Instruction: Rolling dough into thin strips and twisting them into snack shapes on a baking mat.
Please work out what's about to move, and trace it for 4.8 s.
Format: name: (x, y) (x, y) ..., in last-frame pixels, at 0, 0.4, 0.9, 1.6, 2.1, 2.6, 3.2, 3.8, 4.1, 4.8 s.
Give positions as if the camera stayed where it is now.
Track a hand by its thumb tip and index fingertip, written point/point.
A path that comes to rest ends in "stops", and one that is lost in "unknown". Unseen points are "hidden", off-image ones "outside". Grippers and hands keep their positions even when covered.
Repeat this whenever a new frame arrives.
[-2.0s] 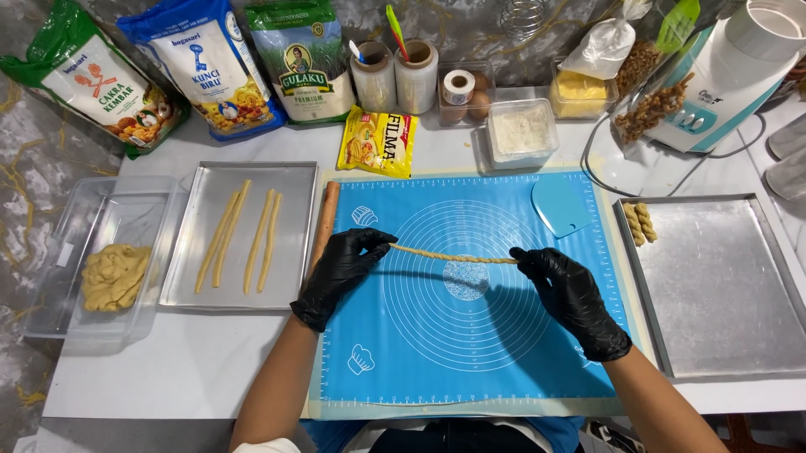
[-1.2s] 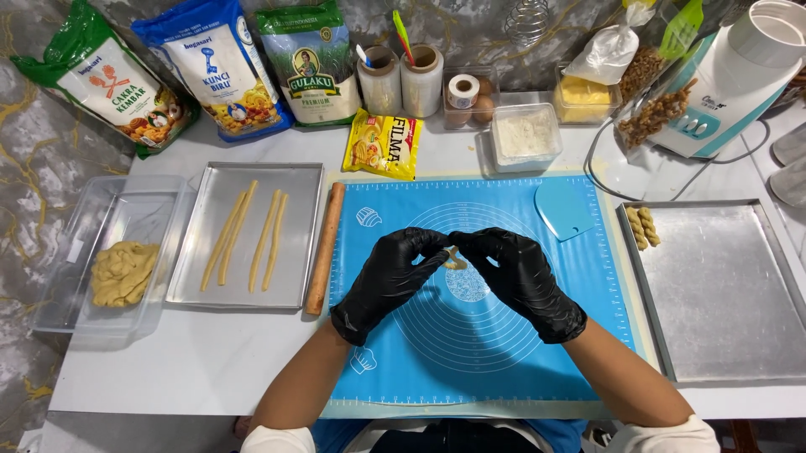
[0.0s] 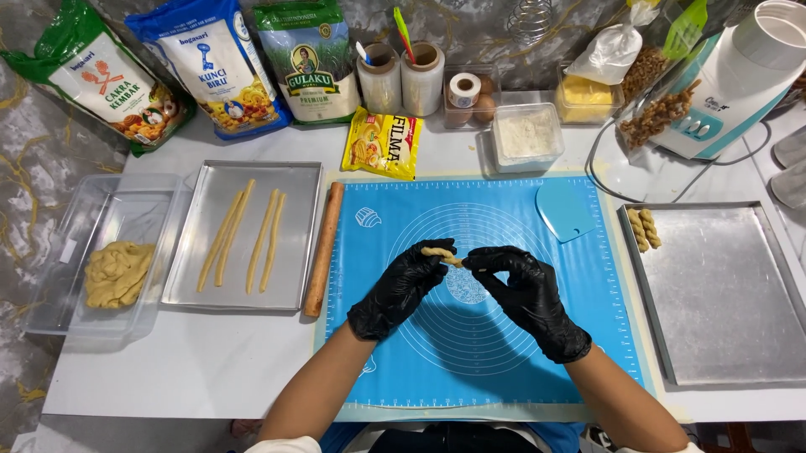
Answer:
dough strip: (443, 255) (451, 256) (453, 254) (449, 253) (447, 256) (469, 251) (467, 252) (465, 254) (458, 254) (450, 254)
light blue dough scraper: (565, 209) (565, 209) (565, 209) (565, 209) (565, 209) (565, 209) (558, 204) (487, 234) (474, 229) (530, 216)
left hand: (440, 256)/(449, 242) (448, 261)/(451, 234) (433, 260)/(451, 235) (430, 256)/(433, 249) (430, 262)/(442, 246) (435, 270)/(474, 250) (442, 269)/(474, 245) (445, 266)/(472, 245) (442, 264)/(464, 238) (440, 259)/(449, 231)
right hand: (472, 269)/(468, 257) (474, 253)/(475, 242) (474, 255)/(466, 247) (478, 256)/(475, 252) (480, 255)/(477, 253) (483, 256)/(483, 226) (535, 224)/(587, 199) (484, 258)/(503, 216) (472, 257)/(484, 223) (516, 220)/(557, 185)

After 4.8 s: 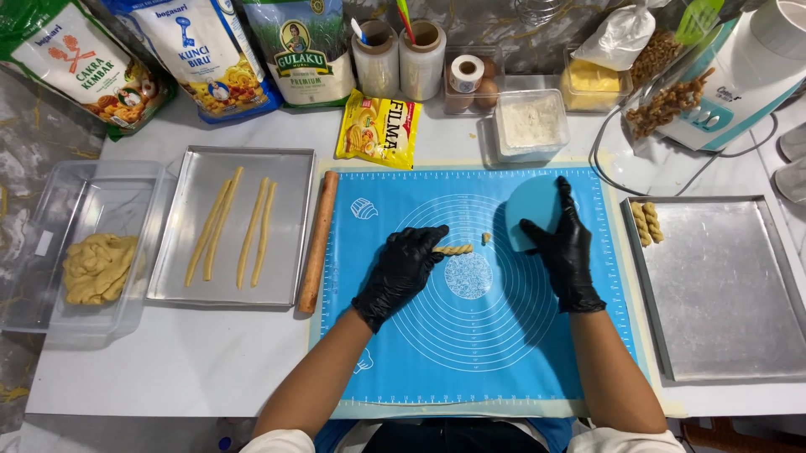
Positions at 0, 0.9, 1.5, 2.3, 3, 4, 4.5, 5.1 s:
dough strip: (451, 249) (444, 253) (452, 259) (465, 256) (452, 257) (444, 259) (465, 267) (456, 264)
light blue dough scraper: (535, 211) (546, 222) (546, 222) (543, 223) (467, 228) (517, 227) stops
left hand: (441, 254)/(451, 226) (434, 256)/(438, 248) (440, 265)/(441, 254) (447, 261)/(468, 246) (447, 262)/(455, 236) (439, 263)/(439, 255) (467, 270)/(470, 266) (444, 266)/(444, 260)
right hand: (522, 216)/(564, 180) (456, 254)/(454, 245) (461, 260)/(458, 254) (529, 222)/(565, 205) (462, 250)/(468, 212) (450, 255)/(451, 248) (477, 283)/(470, 271) (456, 260)/(458, 262)

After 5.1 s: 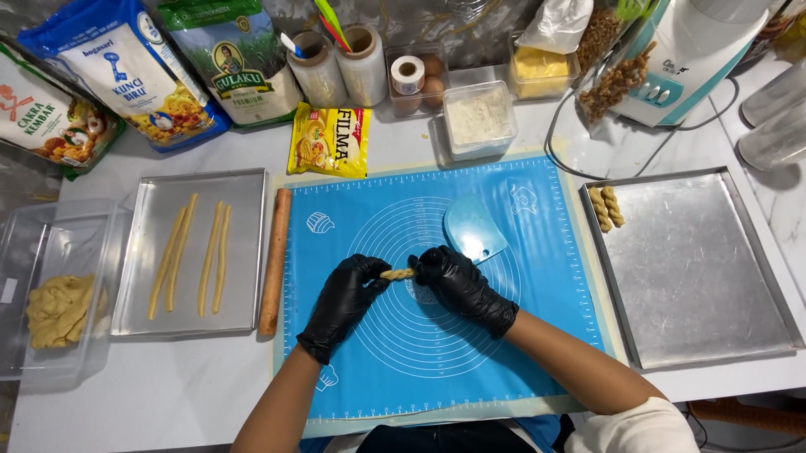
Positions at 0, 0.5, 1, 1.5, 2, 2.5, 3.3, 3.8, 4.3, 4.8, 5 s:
dough strip: (398, 273) (473, 250) (627, 205) (628, 207) (629, 212) (625, 209) stops
light blue dough scraper: (472, 229) (472, 229) (472, 229) (472, 229) (472, 229) (472, 229) (472, 229) (477, 211) (485, 201) (502, 195) (502, 195)
left hand: (393, 275)/(393, 269) (465, 249)/(470, 247) (618, 198)/(617, 196) (641, 178)/(632, 180) (650, 193)/(632, 201) (634, 193)/(625, 189) (433, 253)/(439, 227) (473, 246)/(474, 229) (352, 238)/(344, 218) (61, 298)/(46, 304) (61, 302)/(21, 260)
right hand: (413, 265)/(417, 266) (494, 263)/(488, 257) (633, 214)/(640, 214) (630, 216)/(637, 212) (631, 222)/(635, 220) (629, 224)/(632, 214) (485, 237)/(501, 175) (482, 244)/(478, 208) stops

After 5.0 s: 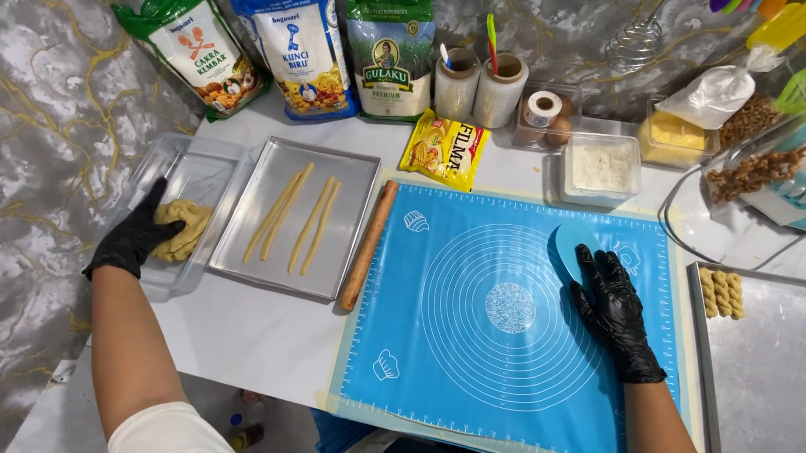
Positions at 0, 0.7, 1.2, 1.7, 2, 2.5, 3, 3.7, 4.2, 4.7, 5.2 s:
dough strip: (321, 228) (321, 228) (321, 228) (312, 246) (316, 227) (470, 263) (485, 287) (486, 293) (495, 283) stops
left hand: (184, 224)/(164, 179) (193, 230)/(181, 210) (325, 186)/(336, 161) (336, 187)/(335, 184) (319, 186)/(316, 168) (463, 223)/(465, 206) (452, 267)/(452, 253) (444, 284)/(452, 275) (450, 273)/(454, 263) (447, 267)/(452, 261) (444, 265)/(436, 267)
right hand: (576, 287)/(584, 250) (569, 288)/(579, 250) (577, 285)/(589, 249) (598, 284)/(617, 253) (593, 287)/(627, 250) (552, 288)/(525, 269) (532, 309)/(523, 292) (524, 312)/(524, 297) (541, 301)/(542, 295) (549, 292)/(550, 286) (558, 291)/(556, 284)

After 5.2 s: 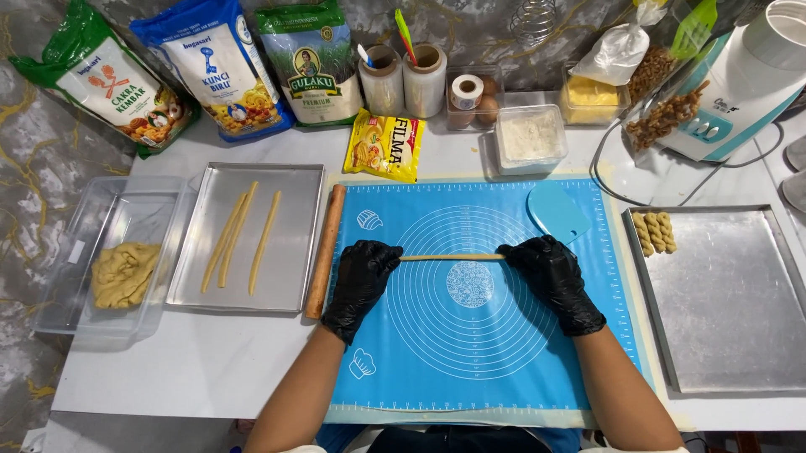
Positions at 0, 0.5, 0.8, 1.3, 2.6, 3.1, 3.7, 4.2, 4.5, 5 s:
left hand: (397, 256)/(391, 259) (388, 255)/(393, 251) (391, 257)/(392, 254) (388, 259)/(390, 248) (414, 235)/(448, 208) (402, 254)/(406, 255) (402, 260)/(413, 231) (393, 252)/(406, 244) (395, 284)/(407, 249) (387, 254)/(406, 244)
right hand: (510, 259)/(508, 253) (513, 260)/(510, 255) (519, 261)/(515, 255) (521, 263)/(518, 247) (497, 324)/(476, 294) (497, 251)/(495, 248) (489, 291)/(491, 267) (493, 249)/(499, 251) (498, 279)/(495, 253) (500, 244)/(507, 248)

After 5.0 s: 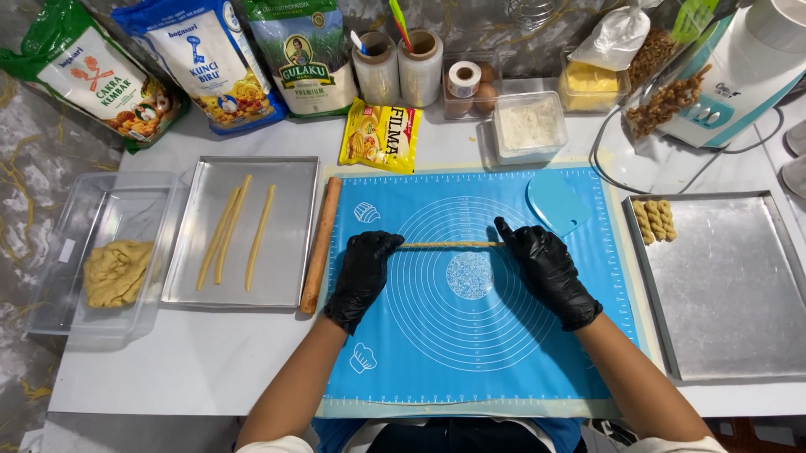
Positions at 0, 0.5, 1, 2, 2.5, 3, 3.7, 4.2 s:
dough strip: (451, 244) (451, 256) (453, 258) (446, 274) (450, 280) (450, 265) (449, 260) (453, 258)
left hand: (384, 249)/(404, 239) (390, 266)/(403, 242) (389, 250)/(396, 240) (434, 256)/(435, 247) (460, 260)/(458, 249) (439, 262)/(451, 273) (446, 265)/(447, 241) (437, 266)/(455, 248)
right hand: (499, 237)/(506, 241) (510, 275)/(500, 255) (514, 272)/(512, 263) (484, 255)/(472, 248) (457, 267)/(453, 256) (454, 281)/(443, 272) (473, 265)/(470, 253) (474, 261)/(468, 252)

